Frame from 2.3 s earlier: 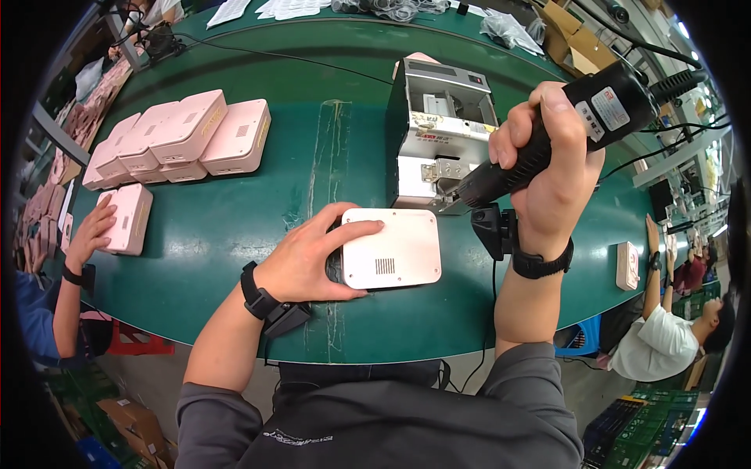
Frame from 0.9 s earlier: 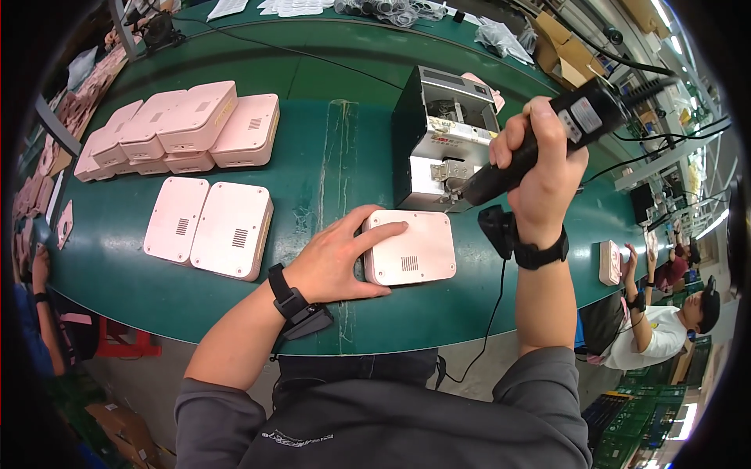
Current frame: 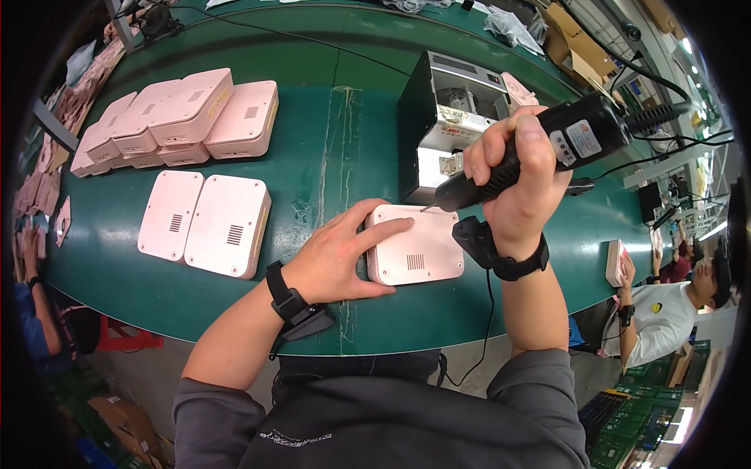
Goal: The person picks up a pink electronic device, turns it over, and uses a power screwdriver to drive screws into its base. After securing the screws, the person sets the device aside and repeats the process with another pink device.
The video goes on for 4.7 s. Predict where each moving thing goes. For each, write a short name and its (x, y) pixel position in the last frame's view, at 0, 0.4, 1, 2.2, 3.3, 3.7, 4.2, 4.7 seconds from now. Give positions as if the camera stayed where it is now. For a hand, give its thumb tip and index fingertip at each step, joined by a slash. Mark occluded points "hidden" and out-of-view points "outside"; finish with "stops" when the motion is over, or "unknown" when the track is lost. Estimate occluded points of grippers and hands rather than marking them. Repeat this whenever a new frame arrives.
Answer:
black power screwdriver: (534, 152) (587, 150) (557, 144) (503, 154) (452, 183) (460, 181) (536, 208) (560, 209)
pink electronic device: hidden hidden (416, 242) (419, 248) (390, 251) (388, 256) (386, 250) (395, 246)
right hand: (523, 117)/(509, 125) (597, 104)/(572, 105) (565, 100)/(528, 101) (480, 119)/(459, 113) (403, 167)/(423, 158) (408, 168)/(426, 161) (487, 182)/(506, 154) (552, 183)/(556, 185)

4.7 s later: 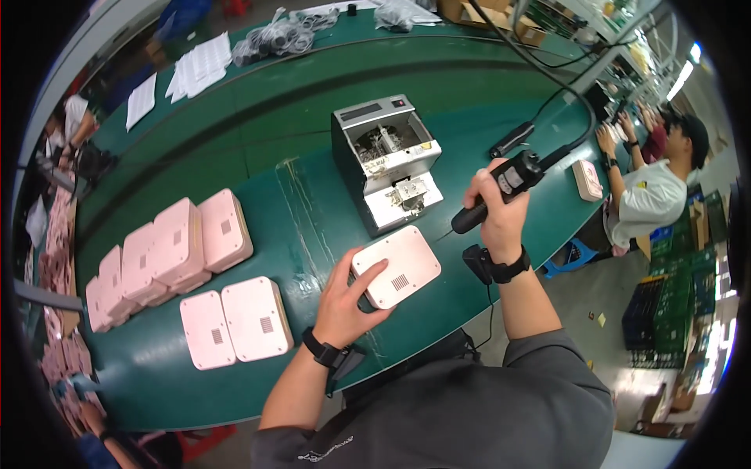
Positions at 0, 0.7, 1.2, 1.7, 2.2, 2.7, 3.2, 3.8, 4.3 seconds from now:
black power screwdriver: (498, 191) (503, 180) (510, 222) (503, 221) (508, 183) (499, 204) (486, 266) (484, 241) (475, 181)
pink electronic device: (383, 282) (399, 263) (385, 273) (374, 267) (375, 271) (371, 280) (368, 282) (363, 279) (360, 285)
right hand: (482, 175)/(488, 172) (476, 167)/(476, 165) (498, 213)/(491, 197) (496, 211)/(492, 199) (506, 162)/(499, 148) (487, 190)/(477, 180) (479, 269)/(472, 238) (479, 237)/(472, 213) (470, 156)/(458, 150)

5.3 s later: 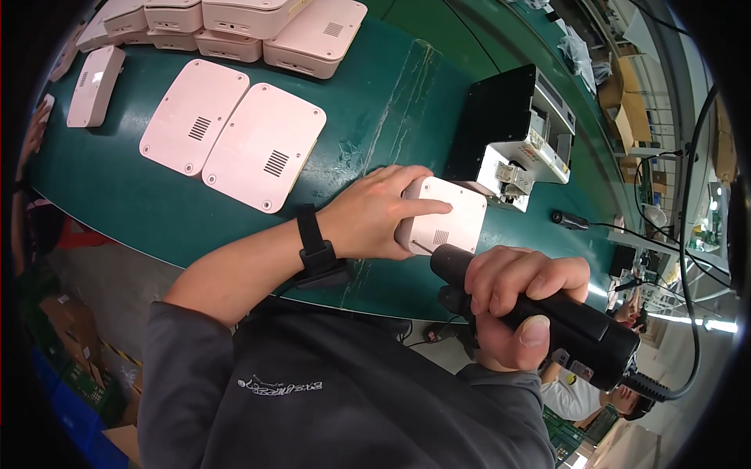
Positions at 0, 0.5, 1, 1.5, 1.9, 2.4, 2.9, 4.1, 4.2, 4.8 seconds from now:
black power screwdriver: (540, 314) (599, 337) (545, 297) (547, 281) (555, 287) (562, 279) (624, 261) (589, 252) (590, 252) (615, 229)
pink electronic device: (498, 252) (503, 265) (493, 186) (540, 57) (600, 81) stops
pink electronic device: (265, 147) (265, 147) (265, 147) (265, 147) (261, 148) (405, 222) (444, 244) (446, 230) stops
right hand: (530, 337)/(543, 279) (606, 346)/(603, 303) (545, 282)/(552, 274) (544, 264)/(552, 257) (569, 277)/(563, 269) (576, 272)/(569, 261) (651, 253)/(639, 232) (605, 241)/(594, 229) (604, 239)/(593, 227) (637, 213)/(623, 199)

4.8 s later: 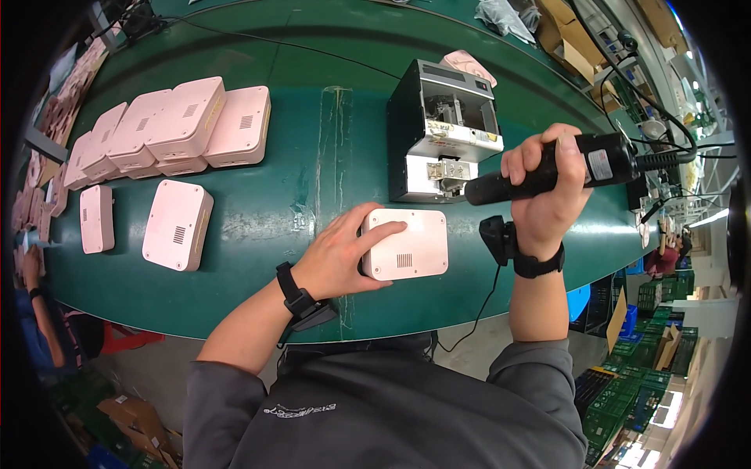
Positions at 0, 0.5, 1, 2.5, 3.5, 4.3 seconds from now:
black power screwdriver: (554, 171) (527, 197) (515, 187) (449, 202) hidden (536, 252)
right hand: (569, 140)/(548, 135) (538, 175)/(516, 160) (522, 163)/(501, 156) (464, 193)/(458, 157) unknown

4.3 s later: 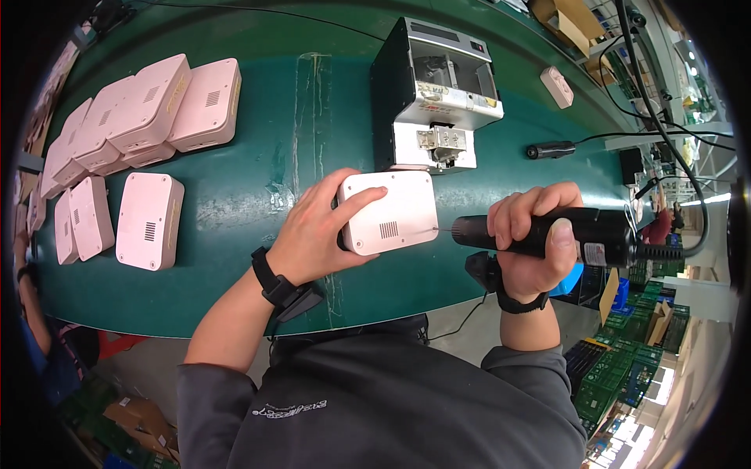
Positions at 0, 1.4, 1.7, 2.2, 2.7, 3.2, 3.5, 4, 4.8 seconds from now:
black power screwdriver: (547, 234) (530, 267) (518, 260) (571, 150) (523, 279) (442, 304) (426, 308) (585, 276) (537, 253)
pink electronic device: (388, 212) (375, 218) (372, 214) (376, 220) (368, 217) (368, 217) (362, 219) (317, 294) (355, 27)
left hand: (364, 250)/(383, 192) (368, 251)/(385, 192) (370, 250)/(384, 193) (370, 252)/(385, 194) (374, 251)/(387, 189) (378, 248)/(391, 194) (377, 250)/(385, 193) (321, 253)/(324, 216) (326, 137)/(327, 120)
right hand: (562, 230)/(541, 208) (549, 281)/(524, 229) (539, 271)/(518, 227) (607, 118)/(578, 105) (591, 300)/(547, 227) (448, 376)/(452, 267) (425, 383)/(436, 277) (639, 293)/(615, 251) (549, 240)/(543, 228)

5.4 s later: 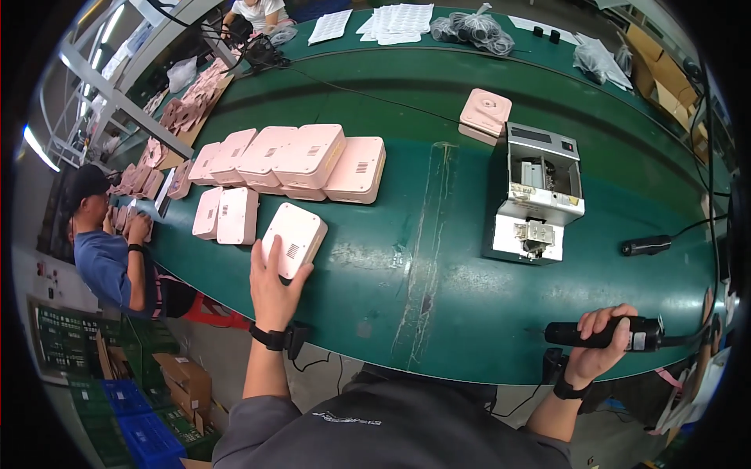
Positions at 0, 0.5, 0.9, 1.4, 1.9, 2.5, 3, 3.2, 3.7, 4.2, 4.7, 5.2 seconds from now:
black power screwdriver: (603, 334) (597, 330) (632, 265) (610, 268) (596, 271) (613, 236) (587, 258) (575, 254) (571, 249) (607, 235) (528, 269) (491, 256)
pink electronic device: (293, 240) (478, 298) (487, 299) stops
left hand: (297, 268)/(275, 240) (450, 325)/(481, 282) (457, 327)/(490, 284) (458, 321)/(485, 276) stops
right hand: (626, 321)/(617, 310) (609, 314)/(605, 304) (658, 240)/(641, 223) (628, 241)/(612, 230) (605, 251)/(597, 241) (635, 203)/(619, 193) (613, 232)/(590, 218) (593, 229)/(574, 218) (591, 227)/(571, 219) (631, 206)/(610, 196) (564, 257)/(534, 222) (503, 253)/(500, 225)

